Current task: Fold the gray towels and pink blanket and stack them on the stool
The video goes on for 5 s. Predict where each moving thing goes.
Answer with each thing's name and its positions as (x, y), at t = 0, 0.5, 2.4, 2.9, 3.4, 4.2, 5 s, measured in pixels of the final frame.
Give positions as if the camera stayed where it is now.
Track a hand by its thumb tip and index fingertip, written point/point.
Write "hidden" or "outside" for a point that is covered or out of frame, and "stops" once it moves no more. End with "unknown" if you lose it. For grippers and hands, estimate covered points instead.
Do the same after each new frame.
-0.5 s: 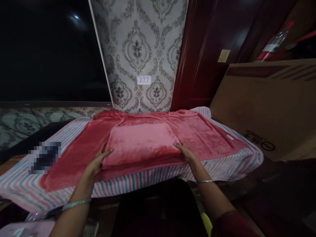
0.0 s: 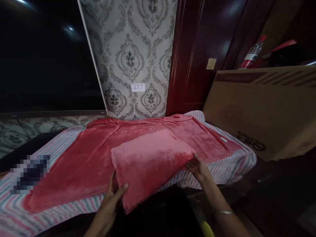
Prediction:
folded pink blanket: (150, 165) (152, 168) (241, 170) hidden outside outside outside
left hand: (130, 180)/(118, 169) (131, 182)/(119, 173) (217, 122)/(215, 122) outside outside outside (187, 153)/(192, 148)
right hand: (192, 152)/(191, 156) (177, 163)/(173, 162) outside unknown

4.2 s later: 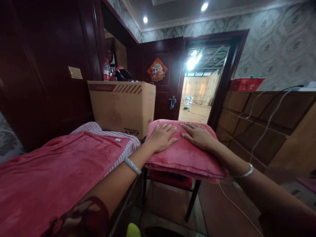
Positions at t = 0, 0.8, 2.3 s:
left hand: (176, 138)/(176, 127) (62, 207)/(72, 190) unknown
right hand: (183, 131)/(182, 122) (179, 138)/(177, 128) outside/(55, 233)

